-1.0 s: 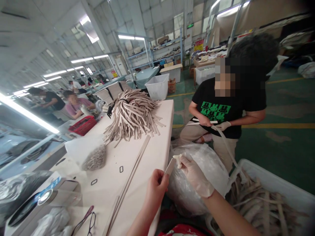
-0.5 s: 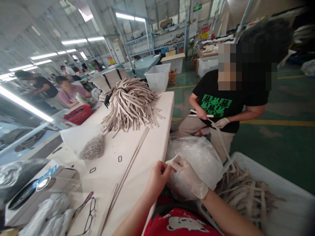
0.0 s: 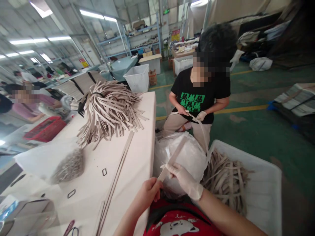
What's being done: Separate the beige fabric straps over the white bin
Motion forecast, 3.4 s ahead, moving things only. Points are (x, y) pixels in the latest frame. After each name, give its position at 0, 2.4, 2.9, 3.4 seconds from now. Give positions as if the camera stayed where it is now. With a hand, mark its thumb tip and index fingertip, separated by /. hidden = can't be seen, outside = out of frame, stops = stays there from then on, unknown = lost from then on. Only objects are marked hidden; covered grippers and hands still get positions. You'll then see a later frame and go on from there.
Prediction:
beige fabric strap: (171, 161) (199, 138) (198, 151) (203, 160)
right hand: (168, 164)/(166, 169) (196, 150)/(181, 150) (204, 141)/(187, 143) (209, 147)/(194, 147)

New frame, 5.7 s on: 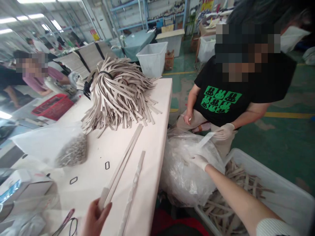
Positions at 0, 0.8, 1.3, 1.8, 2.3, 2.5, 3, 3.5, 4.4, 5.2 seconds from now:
beige fabric strap: (103, 199) outside outside outside outside outside outside hidden outside outside
left hand: (112, 203)/(105, 205) outside (238, 218)/(231, 228) outside outside unknown
right hand: (188, 159)/(192, 161) outside/(311, 226) unknown

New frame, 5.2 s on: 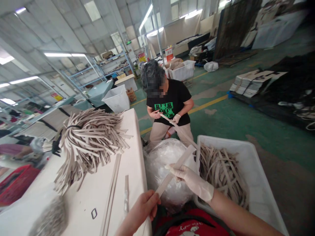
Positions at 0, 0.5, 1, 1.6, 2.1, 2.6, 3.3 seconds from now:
beige fabric strap: (170, 176) (193, 176) (179, 190) (188, 180) (177, 166) (158, 181) outside
left hand: (162, 188)/(161, 201) (190, 183)/(188, 197) (182, 183)/(183, 194) (193, 182)/(190, 188) (184, 168)/(181, 181) (161, 184)/(164, 192) outside
right hand: (168, 174)/(164, 173) (196, 168)/(186, 165) (186, 177)/(178, 172) (195, 154)/(189, 158) (177, 149)/(168, 161) (161, 162)/(150, 167) (111, 189)/(111, 194)

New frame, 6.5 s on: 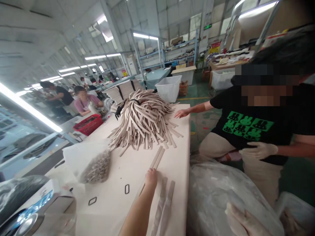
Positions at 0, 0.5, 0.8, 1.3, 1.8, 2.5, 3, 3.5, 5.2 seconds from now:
beige fabric strap: (154, 169) (182, 208) outside outside outside outside outside outside outside
right hand: (227, 206)/(226, 216) outside outside unknown

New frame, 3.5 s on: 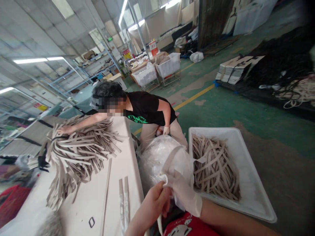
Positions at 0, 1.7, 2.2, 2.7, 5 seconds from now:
beige fabric strap: (164, 178) (159, 172) (140, 193) outside hidden
left hand: (167, 192)/(169, 201) (160, 175)/(163, 187) (134, 204)/(142, 214) outside unknown
right hand: (162, 169)/(165, 174) (159, 163)/(161, 172) (134, 187)/(139, 195) (94, 214)/(103, 213) unknown

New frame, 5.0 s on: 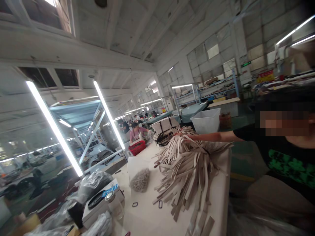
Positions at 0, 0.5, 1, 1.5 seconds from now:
beige fabric strap: hidden hidden (232, 222) outside

